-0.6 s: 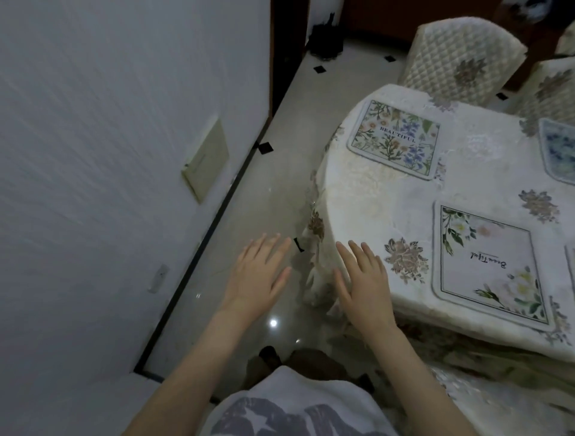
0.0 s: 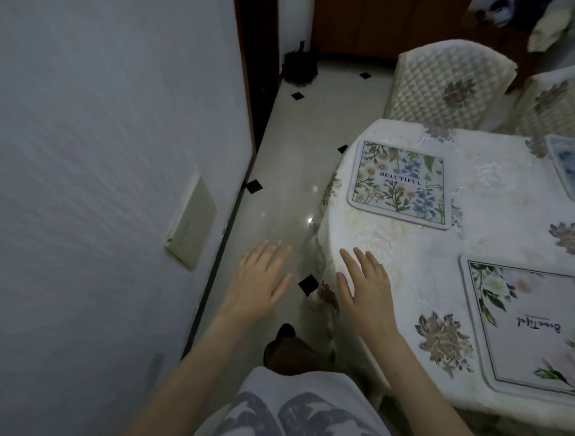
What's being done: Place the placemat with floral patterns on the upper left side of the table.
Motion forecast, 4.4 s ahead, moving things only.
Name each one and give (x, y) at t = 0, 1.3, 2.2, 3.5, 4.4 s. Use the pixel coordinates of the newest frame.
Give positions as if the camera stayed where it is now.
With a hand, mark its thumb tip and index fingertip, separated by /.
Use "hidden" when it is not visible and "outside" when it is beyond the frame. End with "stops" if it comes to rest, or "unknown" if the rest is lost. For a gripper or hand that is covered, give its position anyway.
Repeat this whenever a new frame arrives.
white placemat with blue and orange flowers: (401, 183) (401, 183) (395, 182) (419, 170) (445, 157)
left hand: (288, 273)/(285, 250) (368, 124)/(383, 125) (397, 154)/(416, 147) (420, 137)/(436, 136) (443, 126)/(455, 124)
right hand: (342, 275)/(344, 253) (383, 157)/(400, 154) (397, 187)/(412, 204) (423, 185)/(439, 188) (455, 171)/(472, 173)

